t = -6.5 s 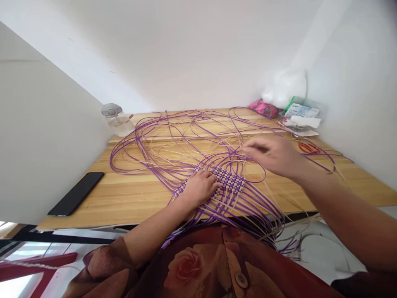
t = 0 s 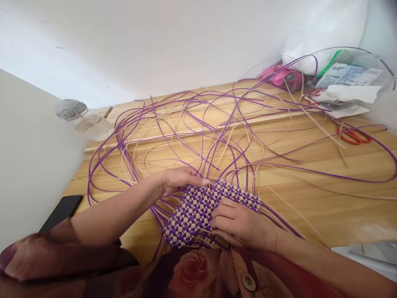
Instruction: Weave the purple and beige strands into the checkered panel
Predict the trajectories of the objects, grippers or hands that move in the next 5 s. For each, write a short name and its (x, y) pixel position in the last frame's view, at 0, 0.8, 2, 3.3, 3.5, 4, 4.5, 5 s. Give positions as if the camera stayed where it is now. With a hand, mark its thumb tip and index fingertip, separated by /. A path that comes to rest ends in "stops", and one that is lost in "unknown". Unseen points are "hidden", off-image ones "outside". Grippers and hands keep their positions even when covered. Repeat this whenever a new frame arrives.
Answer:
purple and beige checkered woven panel with loose strands: (208, 212) (205, 211) (200, 213) (203, 214) (198, 216) (204, 213) (200, 217) (200, 220)
left hand: (212, 186)/(211, 193) (212, 193)/(212, 189) (205, 196)/(211, 188) (206, 196)/(208, 187) (206, 196)/(205, 192) (206, 196)/(205, 191) (205, 196)/(207, 188) (209, 195)/(208, 189)
right hand: (215, 232)/(216, 231) (213, 231)/(216, 230) (210, 227)/(201, 216) (215, 175)/(214, 176) (207, 189)/(213, 194) (229, 173)/(223, 171) (212, 197)/(210, 179) (209, 195)/(206, 180)

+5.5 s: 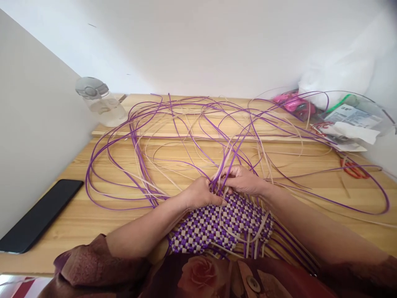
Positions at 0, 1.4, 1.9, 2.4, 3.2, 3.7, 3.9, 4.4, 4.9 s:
left hand: (227, 204)/(229, 193) (229, 204)/(224, 197) (228, 204)/(222, 197) (228, 204)/(222, 198) (226, 204)/(229, 189) (229, 205)/(221, 198) (229, 205)/(221, 198) (229, 196)/(224, 195) (228, 195)/(223, 196)
right hand: (216, 184)/(212, 182) (239, 187)/(235, 185) unknown

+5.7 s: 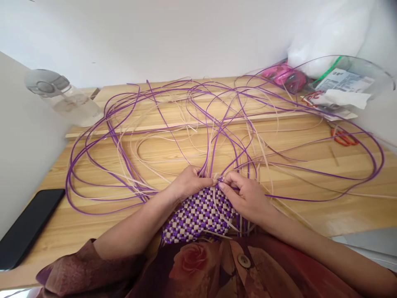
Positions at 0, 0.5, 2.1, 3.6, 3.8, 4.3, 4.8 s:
right hand: (224, 185)/(228, 191) (226, 189)/(230, 195) (224, 182)/(226, 185) (267, 123)/(273, 127) (238, 178)/(235, 180) (234, 206)/(233, 212) (223, 183)/(223, 173)

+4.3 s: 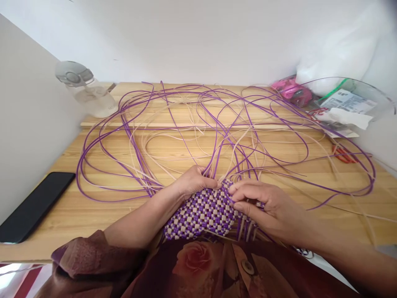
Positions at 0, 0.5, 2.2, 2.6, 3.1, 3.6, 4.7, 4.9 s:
left hand: (222, 187)/(218, 184) (224, 188)/(218, 185) (223, 188)/(218, 185) (223, 188)/(220, 184) (223, 184)/(223, 177) (222, 184)/(219, 181) stops
right hand: (236, 205)/(234, 211) (226, 183)/(226, 175) unknown

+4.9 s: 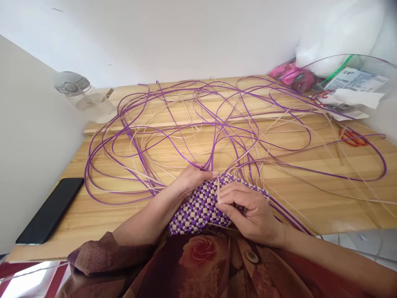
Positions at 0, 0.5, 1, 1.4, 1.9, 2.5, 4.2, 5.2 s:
left hand: (222, 174)/(217, 175) (221, 179)/(216, 179) (222, 178)/(211, 182) (221, 176)/(218, 179) (222, 177)/(216, 180) (221, 176)/(220, 179) (219, 180)/(212, 177) (219, 182)/(213, 177)
right hand: (223, 208)/(219, 209) (221, 197)/(222, 205) (220, 200)/(219, 208) (223, 192)/(222, 200) (244, 143)/(252, 146) (230, 164)/(227, 165) (296, 125)/(293, 128) (222, 161)/(221, 157)

